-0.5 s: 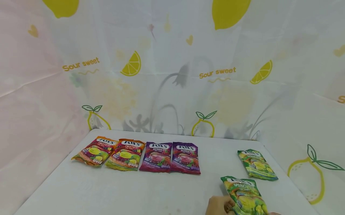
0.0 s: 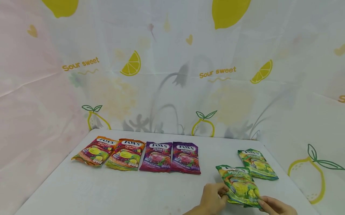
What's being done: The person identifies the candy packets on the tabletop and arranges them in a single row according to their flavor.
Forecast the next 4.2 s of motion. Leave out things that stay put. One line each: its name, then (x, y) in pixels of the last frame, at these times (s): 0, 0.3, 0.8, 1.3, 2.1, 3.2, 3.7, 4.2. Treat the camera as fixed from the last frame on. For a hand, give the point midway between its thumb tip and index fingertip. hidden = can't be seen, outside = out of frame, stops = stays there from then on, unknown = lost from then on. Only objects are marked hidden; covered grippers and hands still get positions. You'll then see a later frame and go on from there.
green Fox's candy packet: (240, 186) (238, 180) (232, 170) (226, 161) (216, 156) (212, 158) stops
left hand: (225, 196) (223, 191) (219, 180) (214, 170) (205, 162) (200, 163) (199, 166) (197, 169)
right hand: (255, 200) (252, 194) (248, 181) (240, 170) (228, 162) (224, 168) (224, 172) (224, 171)

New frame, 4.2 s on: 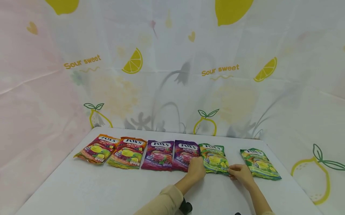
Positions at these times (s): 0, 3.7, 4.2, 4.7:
green Fox's candy packet: (260, 164) (249, 164) (241, 161) (242, 164)
right hand: (226, 171) (262, 172) (253, 169) (257, 176)

